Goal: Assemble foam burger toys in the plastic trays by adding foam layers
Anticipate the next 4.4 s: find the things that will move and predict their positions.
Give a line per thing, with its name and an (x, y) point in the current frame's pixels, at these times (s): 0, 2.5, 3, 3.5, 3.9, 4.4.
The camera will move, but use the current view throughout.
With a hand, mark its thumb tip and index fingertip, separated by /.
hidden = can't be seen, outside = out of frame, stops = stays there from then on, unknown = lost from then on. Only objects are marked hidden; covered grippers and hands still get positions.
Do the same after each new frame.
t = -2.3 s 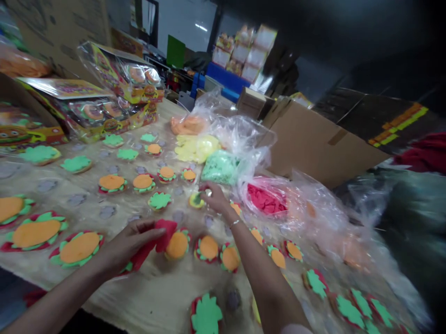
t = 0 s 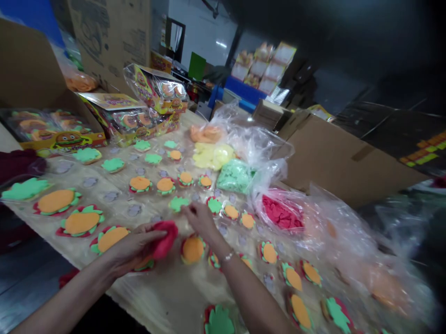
first bunch of red foam tomato slices: (164, 238) (170, 246) (153, 227) (106, 213) (35, 216) (66, 201)
green foam lettuce leaf: (179, 203) (171, 233) (175, 206) hidden hidden hidden
green foam lettuce leaf: (112, 164) (112, 164) (112, 164) (112, 164) (111, 168) (82, 178)
left hand: (172, 234)/(174, 228) (165, 227)/(170, 224) (157, 223)/(156, 219) (113, 212)/(112, 206) (36, 213)/(42, 206) (44, 192)/(61, 193)
right hand: (178, 208)/(183, 217) (185, 223)/(182, 220) (178, 201)/(175, 198) (126, 184)/(128, 189) (117, 164)/(122, 162) (83, 170)/(89, 165)

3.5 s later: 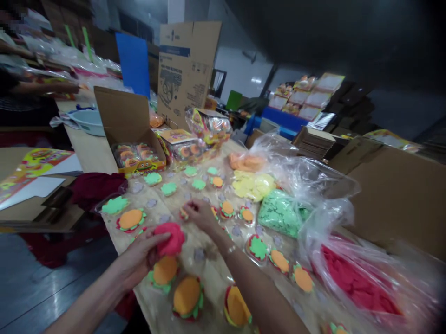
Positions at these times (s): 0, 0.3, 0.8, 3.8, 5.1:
first bunch of red foam tomato slices: (169, 238) (122, 229) (141, 218) hidden hidden
green foam lettuce leaf: (169, 188) (169, 189) (153, 199) hidden hidden
left hand: (174, 239)/(173, 231) (122, 227)/(127, 221) (130, 209)/(140, 211) (318, 250)/(317, 249) (339, 264)/(336, 258)
right hand: (183, 209)/(183, 213) (173, 186)/(177, 184) (157, 193)/(160, 189) (340, 263)/(341, 255) (351, 275)/(341, 260)

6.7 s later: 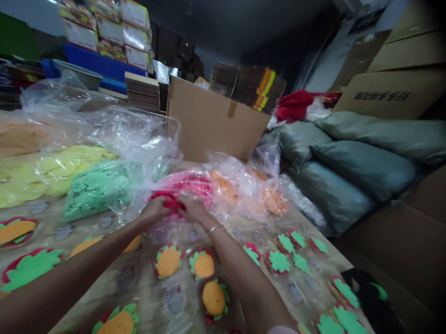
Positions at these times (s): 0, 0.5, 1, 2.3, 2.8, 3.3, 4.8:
second bunch of red foam tomato slices: (169, 204) (170, 204) (170, 206) outside hidden hidden hidden
left hand: (176, 210)/(176, 208) (174, 208)/(175, 208) (172, 211)/(174, 208) outside unknown
right hand: (179, 209)/(176, 204) (183, 206)/(182, 207) (186, 206)/(182, 201) outside/(8, 332) outside unknown

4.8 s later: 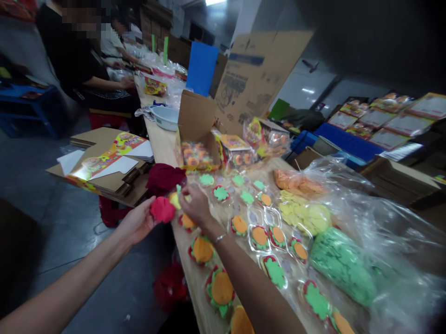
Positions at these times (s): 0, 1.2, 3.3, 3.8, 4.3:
red foam tomato slice: (162, 210) (167, 198) hidden hidden hidden
large green foam lettuce leaf: (179, 190) (175, 202) hidden hidden hidden
large green foam lettuce leaf: (206, 179) (206, 179) hidden outside outside
left hand: (157, 201)/(164, 200) (173, 203)/(176, 194) unknown
right hand: (180, 196)/(179, 197) (180, 202)/(183, 200) outside outside outside

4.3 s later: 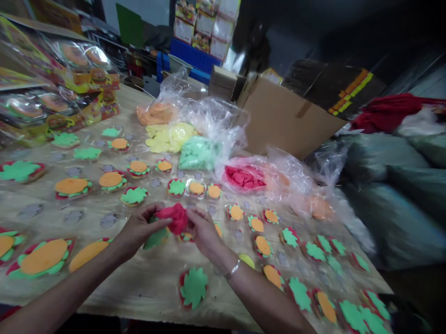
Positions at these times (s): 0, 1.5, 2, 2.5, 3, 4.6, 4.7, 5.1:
second bunch of red foam tomato slices: (174, 218) hidden (156, 224) (156, 224) (156, 224) (156, 224) (156, 223) (154, 215)
red foam tomato slice: hidden (199, 205) (179, 219) (165, 230) (147, 223) outside stops
large green foam lettuce leaf: (155, 238) hidden (124, 246) (155, 234) (145, 237) outside stops
right hand: (185, 212)/(186, 216) (202, 203)/(204, 198) (184, 215)/(185, 210) (164, 223)/(159, 218) (146, 235)/(149, 223) (164, 220)/(164, 216) (164, 222)/(163, 219) (161, 208)/(163, 204)

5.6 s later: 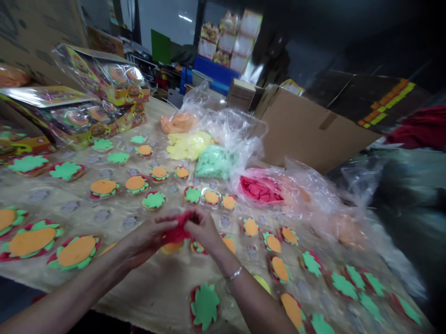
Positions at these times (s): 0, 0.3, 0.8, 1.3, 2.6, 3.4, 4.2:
second bunch of red foam tomato slices: (178, 228) (177, 224) (169, 226) (169, 226) (128, 215) (95, 215) (52, 202)
green foam lettuce leaf: (118, 158) (118, 158) (118, 158) (118, 158) (118, 158) (118, 158) (107, 155)
right hand: (184, 226)/(184, 220) (183, 221)/(185, 217) (175, 224)/(178, 217) (169, 218)/(171, 214) (133, 207)/(134, 198) (114, 191)/(115, 191) (111, 152)/(111, 151)

